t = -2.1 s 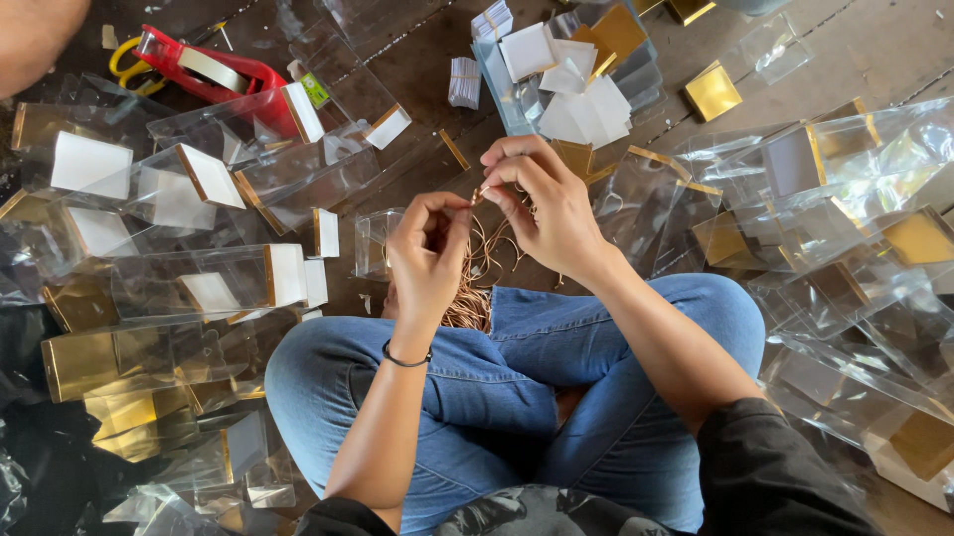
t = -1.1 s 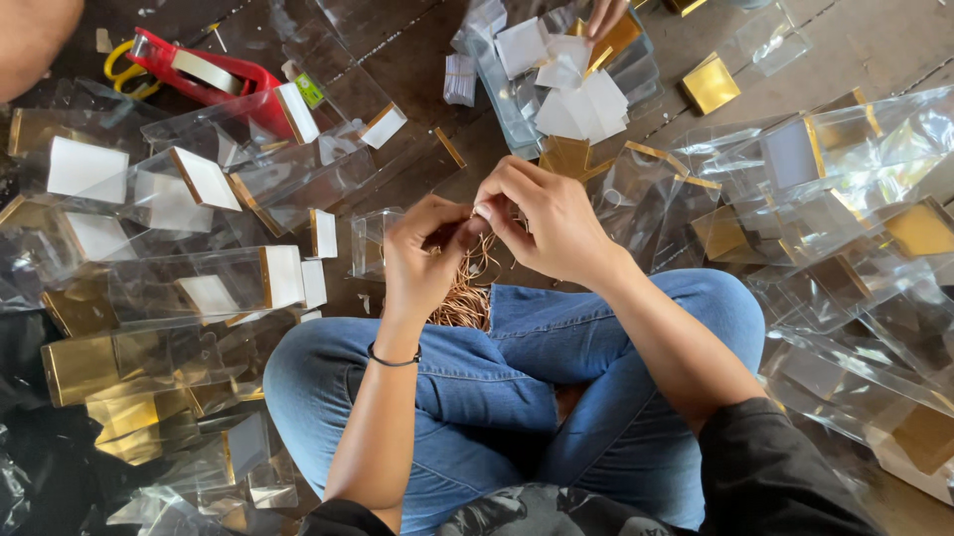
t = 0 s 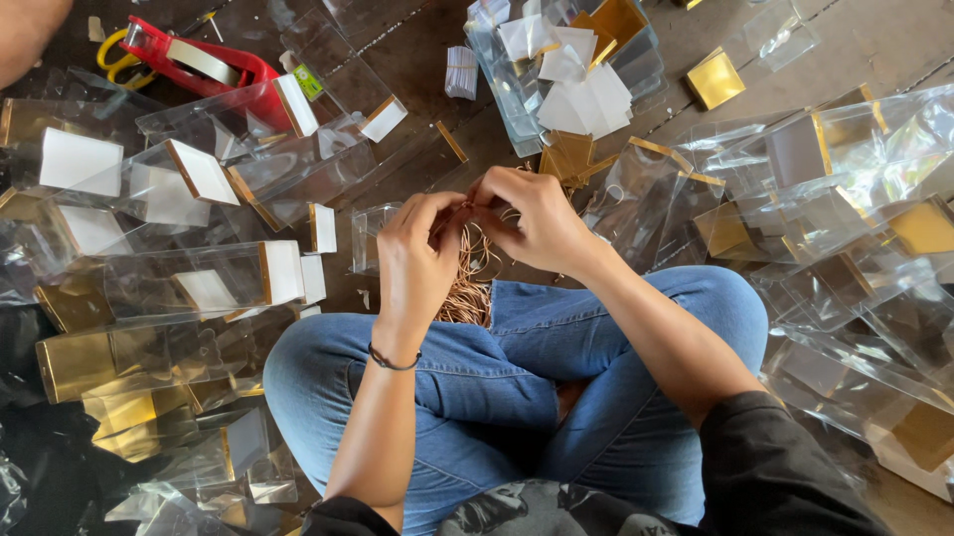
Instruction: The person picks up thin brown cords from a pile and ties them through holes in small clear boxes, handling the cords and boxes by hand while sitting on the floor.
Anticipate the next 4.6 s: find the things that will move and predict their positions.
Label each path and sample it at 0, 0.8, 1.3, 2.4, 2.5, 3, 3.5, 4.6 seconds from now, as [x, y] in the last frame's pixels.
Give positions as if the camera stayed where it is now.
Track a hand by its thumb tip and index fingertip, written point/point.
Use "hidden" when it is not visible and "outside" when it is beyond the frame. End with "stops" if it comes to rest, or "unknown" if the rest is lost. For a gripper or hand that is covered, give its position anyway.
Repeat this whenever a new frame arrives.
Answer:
thin brown cord: hidden hidden hidden hidden hidden [471, 229] [468, 187] [430, 207]
left hand: [462, 212]/[464, 203] [452, 212]/[464, 211] [469, 203]/[469, 192] [394, 189]/[380, 161] [398, 190]/[386, 161] [461, 208]/[465, 196] [429, 184]/[472, 171] [355, 176]/[408, 190]
right hand: [475, 216]/[476, 209] [471, 202]/[475, 193] [487, 181]/[488, 188] [510, 214]/[498, 215] [509, 203]/[506, 212] [469, 240]/[472, 235] [495, 196]/[495, 180] [476, 195]/[471, 186]

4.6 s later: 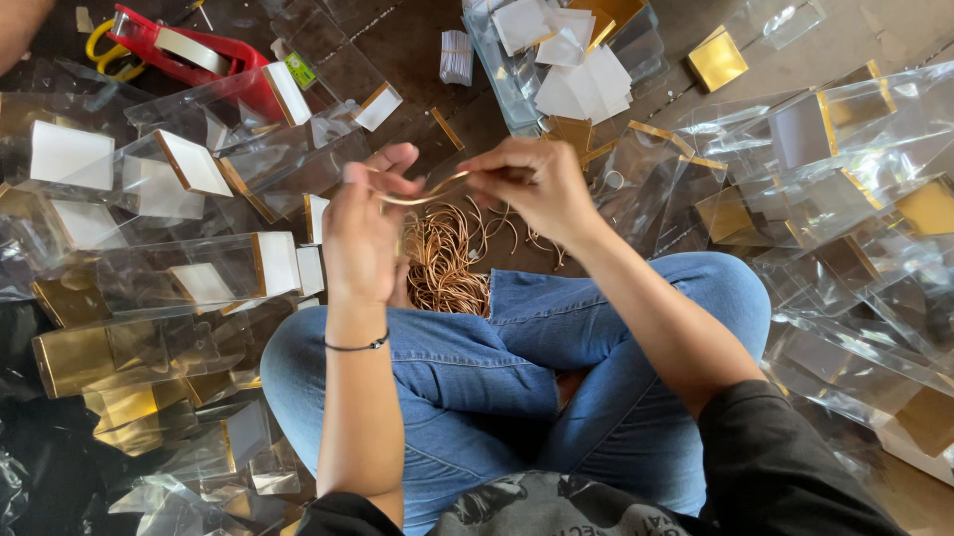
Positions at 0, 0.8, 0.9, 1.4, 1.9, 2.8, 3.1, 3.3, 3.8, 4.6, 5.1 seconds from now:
thin brown cord: [425, 195] [498, 191] [498, 189] [494, 188] [501, 174] [466, 190] [478, 190] [469, 186] [458, 207] [463, 183] [472, 193]
left hand: [348, 164]/[402, 178] [487, 199]/[496, 200] [483, 195]/[494, 195] [488, 196]/[495, 190] [462, 200]/[483, 200] [466, 197]/[472, 209] [470, 191]/[472, 197] [461, 193]/[467, 197] [461, 228]/[464, 232] [453, 180]/[468, 183] [457, 180]/[466, 184]
right hand: [472, 181]/[467, 172] [519, 196]/[503, 173] [521, 192]/[506, 166] [507, 188]/[519, 181] [526, 161]/[527, 156] [483, 202]/[485, 156] [485, 195]/[486, 165] [478, 196]/[473, 169] [465, 213]/[467, 229] [467, 181]/[469, 172] [473, 187]/[479, 190]

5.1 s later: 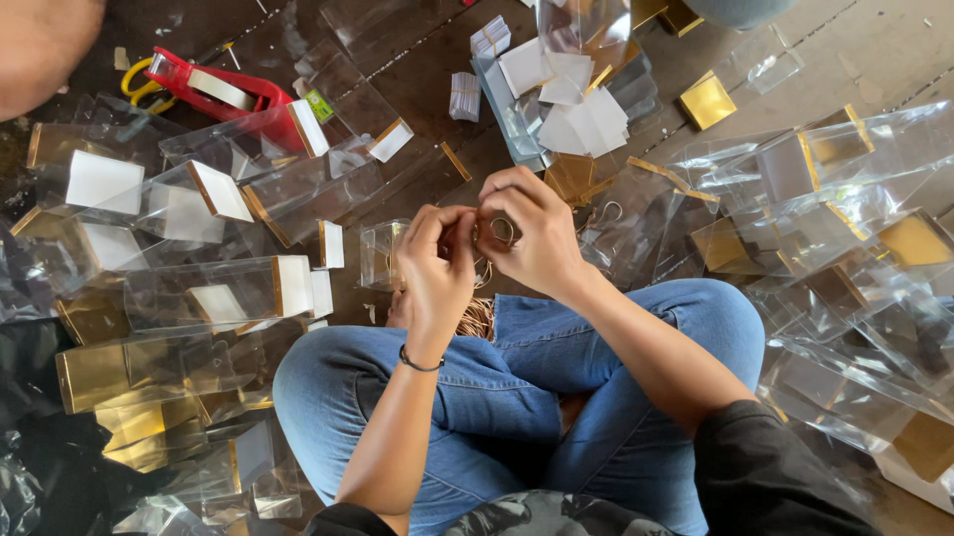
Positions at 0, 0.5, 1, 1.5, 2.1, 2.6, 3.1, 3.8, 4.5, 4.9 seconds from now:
thin brown cord: [479, 223] [470, 211] [489, 202] [480, 223] [471, 218] [450, 235] [464, 227] [482, 217] hidden hidden
left hand: [465, 212]/[473, 215] [459, 212]/[466, 216] [473, 226]/[482, 221] [473, 226]/[479, 223] [467, 222]/[470, 227] [464, 239]/[462, 245] [459, 230]/[463, 228] [458, 232]/[477, 211] [480, 221]/[438, 175] [407, 203]/[376, 172]
right hand: [479, 218]/[485, 221] [473, 226]/[476, 206] [504, 180]/[507, 174] [482, 208]/[485, 214] [475, 231]/[478, 219] [458, 253]/[470, 255] [467, 235]/[470, 227] [493, 211]/[490, 209] [578, 205]/[587, 197] [490, 279]/[473, 262]

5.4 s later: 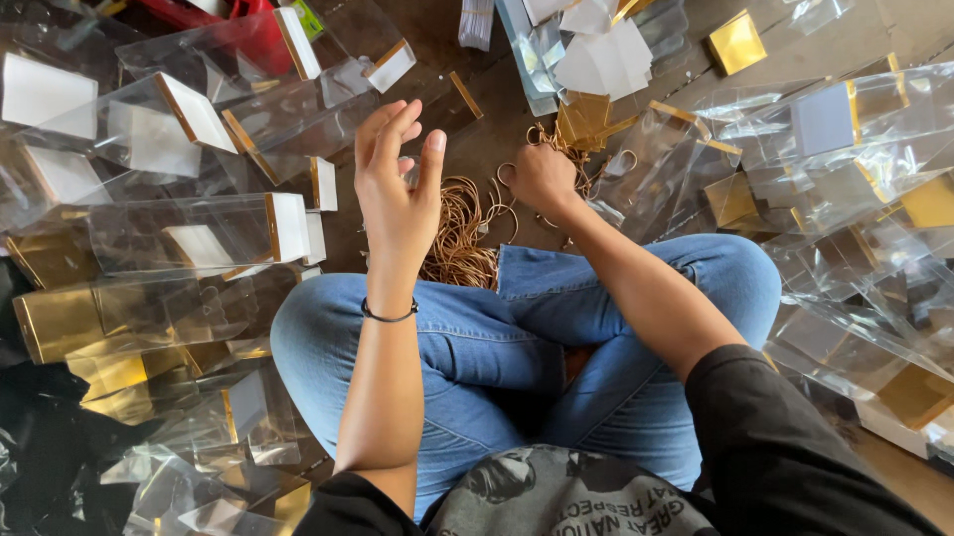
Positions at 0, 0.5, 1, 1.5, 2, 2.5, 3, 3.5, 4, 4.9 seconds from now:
thin brown cord: hidden hidden [413, 94] [320, 82] [473, 124] [524, 139] [530, 145] [536, 143] [481, 147] [494, 143]
left hand: [439, 136]/[420, 106] [491, 189]/[492, 137] [407, 120]/[427, 130] [346, 119]/[375, 113] [458, 128]/[471, 138] [516, 154]/[527, 159] [508, 156]/[521, 164] [512, 155]/[523, 163] [472, 136]/[485, 126] [486, 146]/[491, 154]
right hand: [505, 175]/[526, 174] [515, 193]/[496, 192] [553, 122]/[551, 118] [505, 145]/[507, 144] [554, 141]/[543, 137] [536, 155]/[533, 163] [547, 151]/[538, 121] [561, 122]/[546, 127] [501, 153]/[491, 164] [504, 160]/[503, 152]

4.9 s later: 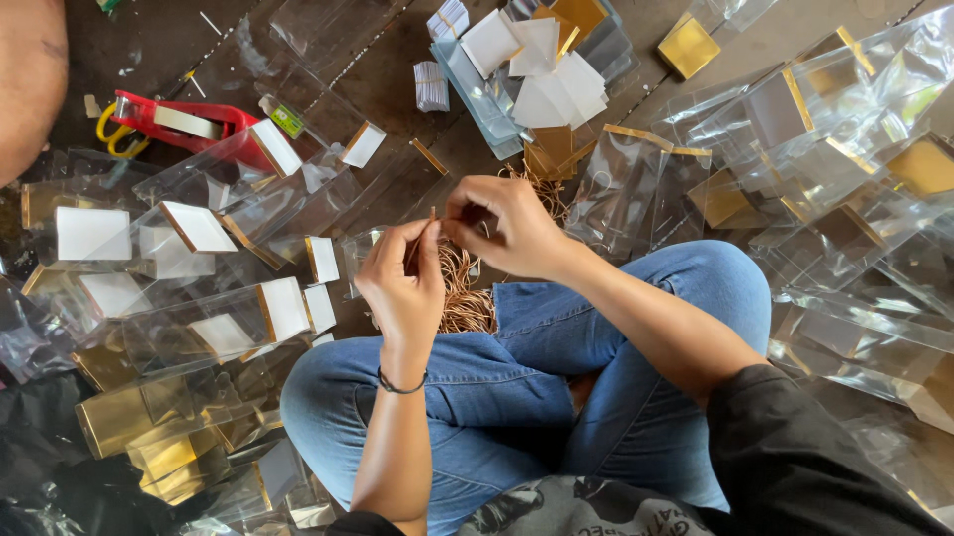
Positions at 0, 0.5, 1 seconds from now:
thin brown cord: [434, 216] [440, 238] [443, 226]
left hand: [424, 222]/[433, 226] [436, 246]/[439, 252] [436, 235]/[440, 230]
right hand: [447, 228]/[445, 221] [449, 247]/[452, 245] [448, 227]/[450, 223]

